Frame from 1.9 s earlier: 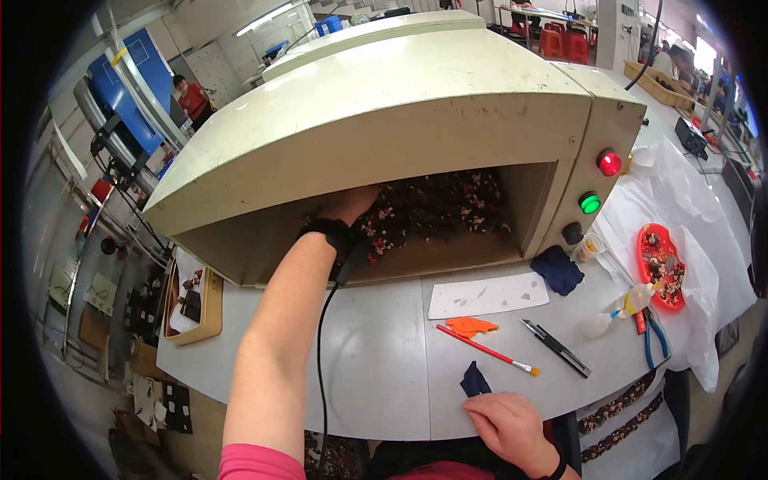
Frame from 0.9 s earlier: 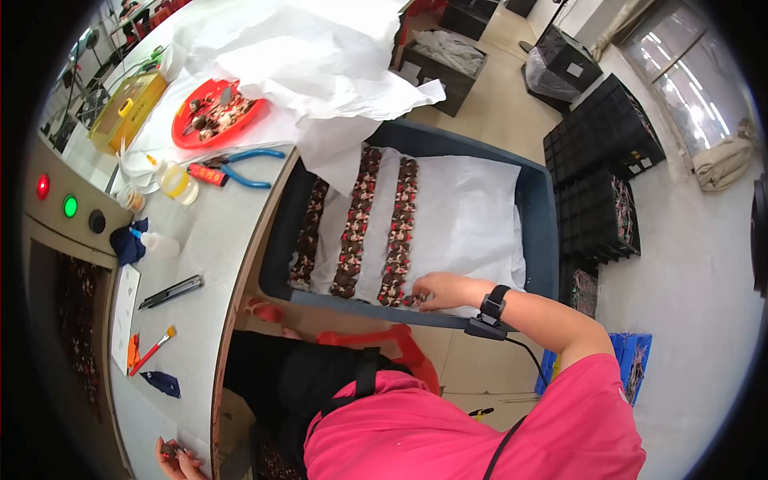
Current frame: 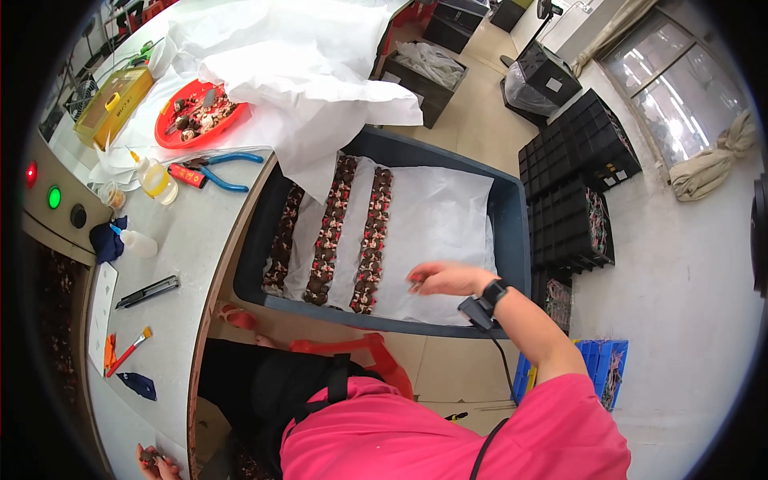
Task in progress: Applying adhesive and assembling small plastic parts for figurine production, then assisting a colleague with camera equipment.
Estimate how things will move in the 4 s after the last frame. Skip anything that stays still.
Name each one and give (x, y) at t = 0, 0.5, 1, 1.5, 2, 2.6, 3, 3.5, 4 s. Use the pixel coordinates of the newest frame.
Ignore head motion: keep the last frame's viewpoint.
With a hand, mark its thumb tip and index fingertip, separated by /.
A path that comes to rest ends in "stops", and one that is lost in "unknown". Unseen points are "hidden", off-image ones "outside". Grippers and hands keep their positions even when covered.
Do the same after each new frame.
small brown and red figurine parts: (415, 286) (490, 257) (471, 224) (297, 225) (286, 241) (329, 148) (315, 193) (372, 179) (357, 174)
white tissue paper sheet: (432, 240) (434, 243) (424, 240) (356, 210) (341, 214) (326, 231) (334, 236) stops
right hand: (422, 295)/(408, 290) (484, 265)/(494, 263) (452, 238)/(454, 235) (288, 238)/(292, 227) (285, 255)/(280, 247) (339, 151)/(325, 147) (319, 195)/(305, 186) (375, 184)/(365, 175) (358, 177)/(354, 160)

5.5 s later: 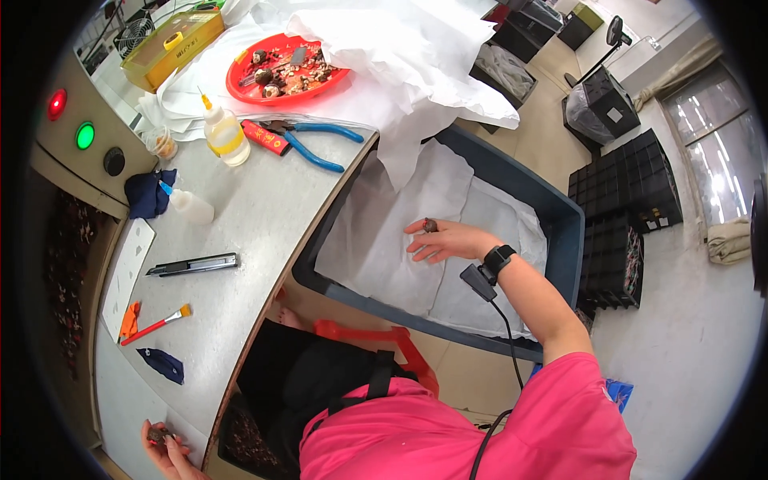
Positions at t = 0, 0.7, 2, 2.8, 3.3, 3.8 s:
small brown and red figurine parts: (430, 226) (475, 175) (430, 319) stops
white tissue paper sheet: (390, 234) (398, 234) (410, 235) stops
white tissue paper sheet: (492, 282) (492, 282) (492, 282) (495, 263) stops
right hand: (418, 237)/(409, 233) (467, 175)/(473, 173) (444, 321)/(436, 317) (529, 330)/(527, 325) (520, 241)/(525, 224) (540, 242)/(546, 227)

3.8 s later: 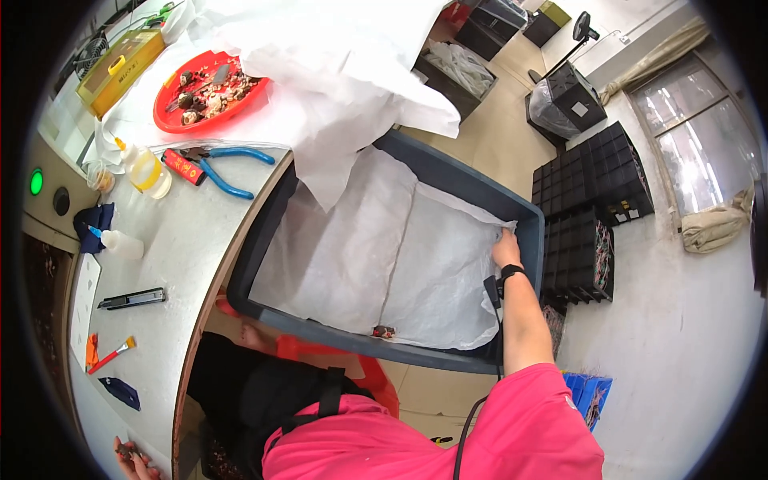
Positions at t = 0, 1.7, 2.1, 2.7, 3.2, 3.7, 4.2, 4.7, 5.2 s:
small brown and red figurine parts: (127, 452) (127, 445) (139, 442) outside (132, 463) hidden hidden hidden hidden
white tissue paper sheet: (444, 268) (449, 265) (470, 270) hidden hidden hidden hidden hidden hidden
left hand: (133, 454)/(125, 443) (134, 452)/(123, 439) (149, 449)/(125, 427) outside/(132, 474) unknown
right hand: (498, 243)/(504, 228) (495, 278)/(497, 280) (493, 237)/(494, 237) (239, 437)/(232, 437) unknown

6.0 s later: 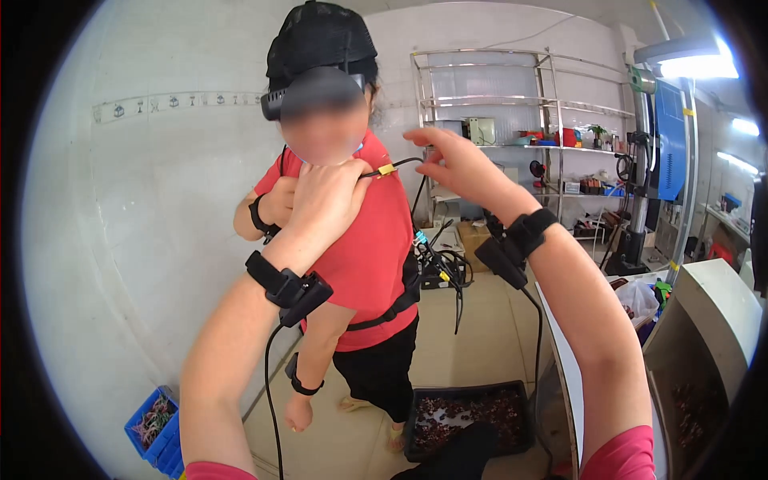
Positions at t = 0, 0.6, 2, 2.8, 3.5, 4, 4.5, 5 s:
black camera cable: (370, 174) (356, 179) (355, 178) (357, 177) (371, 170) (371, 171) (371, 169) (363, 171)
left hand: (369, 181)/(367, 174) (393, 311)/(399, 292) (394, 313)/(394, 298) (373, 238)/(375, 222) (362, 176)/(360, 167) (365, 178)/(362, 167) (360, 173)/(362, 165) (392, 282)/(395, 269)
right hand: (422, 171)/(411, 142) (466, 251)/(461, 242) (386, 170)/(379, 151) (389, 168)/(384, 151) (391, 172)/(387, 158) (392, 170)/(390, 155) (399, 178)/(398, 173) (407, 186)/(414, 173)

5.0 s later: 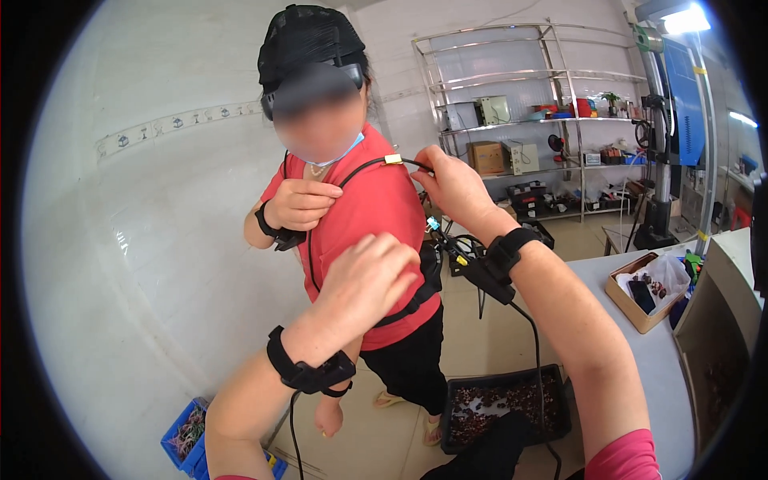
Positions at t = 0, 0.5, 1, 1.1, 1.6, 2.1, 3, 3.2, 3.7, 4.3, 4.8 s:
left hand: (408, 277)/(409, 263) (401, 276)/(400, 263) (347, 184)/(344, 169) (347, 184)/(346, 170) (357, 178)/(356, 170) (362, 176)/(362, 167) (368, 169)/(369, 159) (368, 162)/(364, 152) (360, 161)/(356, 147) (365, 152)/(364, 150) (365, 150)/(365, 152)
right hand: (418, 174)/(423, 160) (395, 165)/(393, 141) (397, 166)/(399, 145) (399, 167)/(401, 144) (398, 162)/(403, 145) (399, 160)/(406, 147) (401, 156)/(409, 145) (398, 152)/(405, 140) stops

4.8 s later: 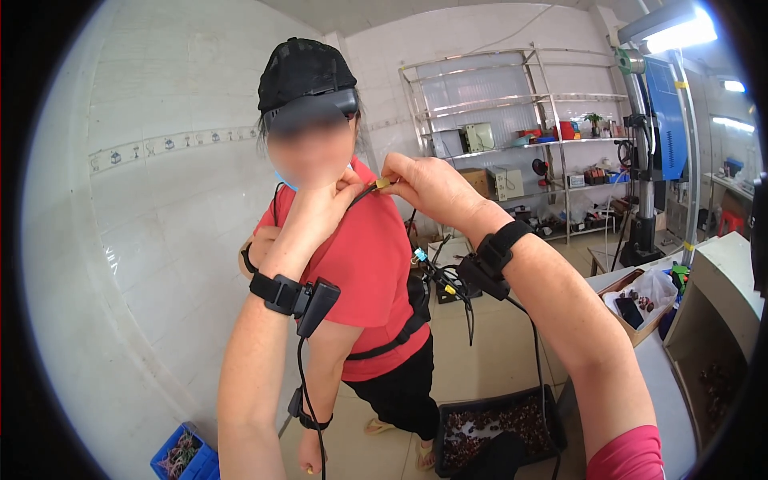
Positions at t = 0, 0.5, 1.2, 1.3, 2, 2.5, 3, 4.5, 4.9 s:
yellow binder clip: (383, 182) (382, 184) (383, 184) (386, 180) (382, 180) (384, 182) (380, 179) (368, 191) (363, 195)
left hand: (356, 185)/(357, 187) (357, 187)/(356, 185) (345, 189)/(342, 185) (350, 199)/(349, 195) (364, 192)/(357, 182) (385, 301)/(387, 276) (407, 348)/(408, 326) (345, 195)/(341, 199) (344, 197)/(336, 198)
right hand: (385, 187)/(397, 176) (387, 188)/(398, 175) (389, 188)/(397, 175) (389, 185)/(398, 171) (387, 183)/(394, 171) (389, 185)/(396, 174) (388, 180)/(393, 170) (370, 201)/(373, 180) (370, 204)/(364, 185)

